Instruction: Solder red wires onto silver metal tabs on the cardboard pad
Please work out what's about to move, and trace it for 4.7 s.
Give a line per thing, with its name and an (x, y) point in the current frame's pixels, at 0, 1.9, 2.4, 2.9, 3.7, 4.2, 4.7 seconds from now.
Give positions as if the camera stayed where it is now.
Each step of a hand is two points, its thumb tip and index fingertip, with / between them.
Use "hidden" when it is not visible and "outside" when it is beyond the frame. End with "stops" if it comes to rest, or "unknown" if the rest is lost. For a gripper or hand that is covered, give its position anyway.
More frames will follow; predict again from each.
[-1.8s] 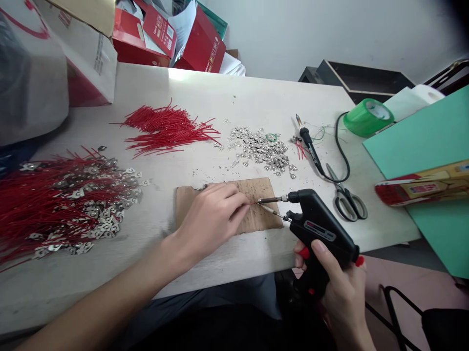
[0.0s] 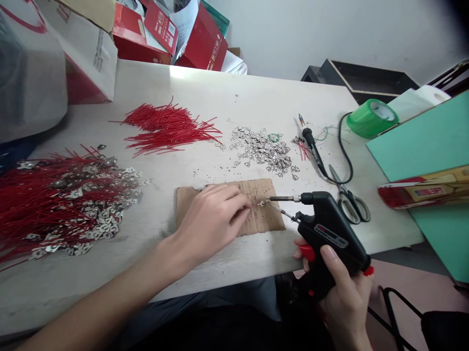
short red wire: hidden hidden hidden (208, 142) hidden hidden (240, 200)
left hand: (247, 207)/(249, 211) (186, 141)/(190, 137) (184, 135)/(192, 136) (207, 145)/(210, 141) (252, 198)/(266, 185) (248, 193)/(263, 175) (235, 154)/(239, 151)

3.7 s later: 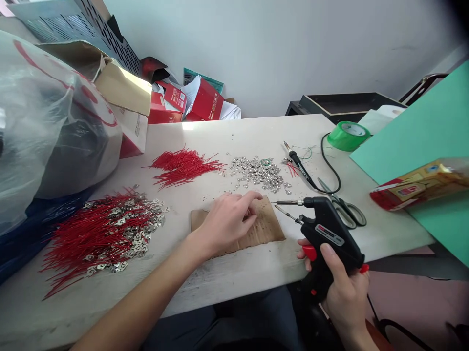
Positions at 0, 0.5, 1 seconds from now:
left hand: (252, 213)/(262, 201) (248, 209)/(257, 192) (235, 179)/(238, 176)

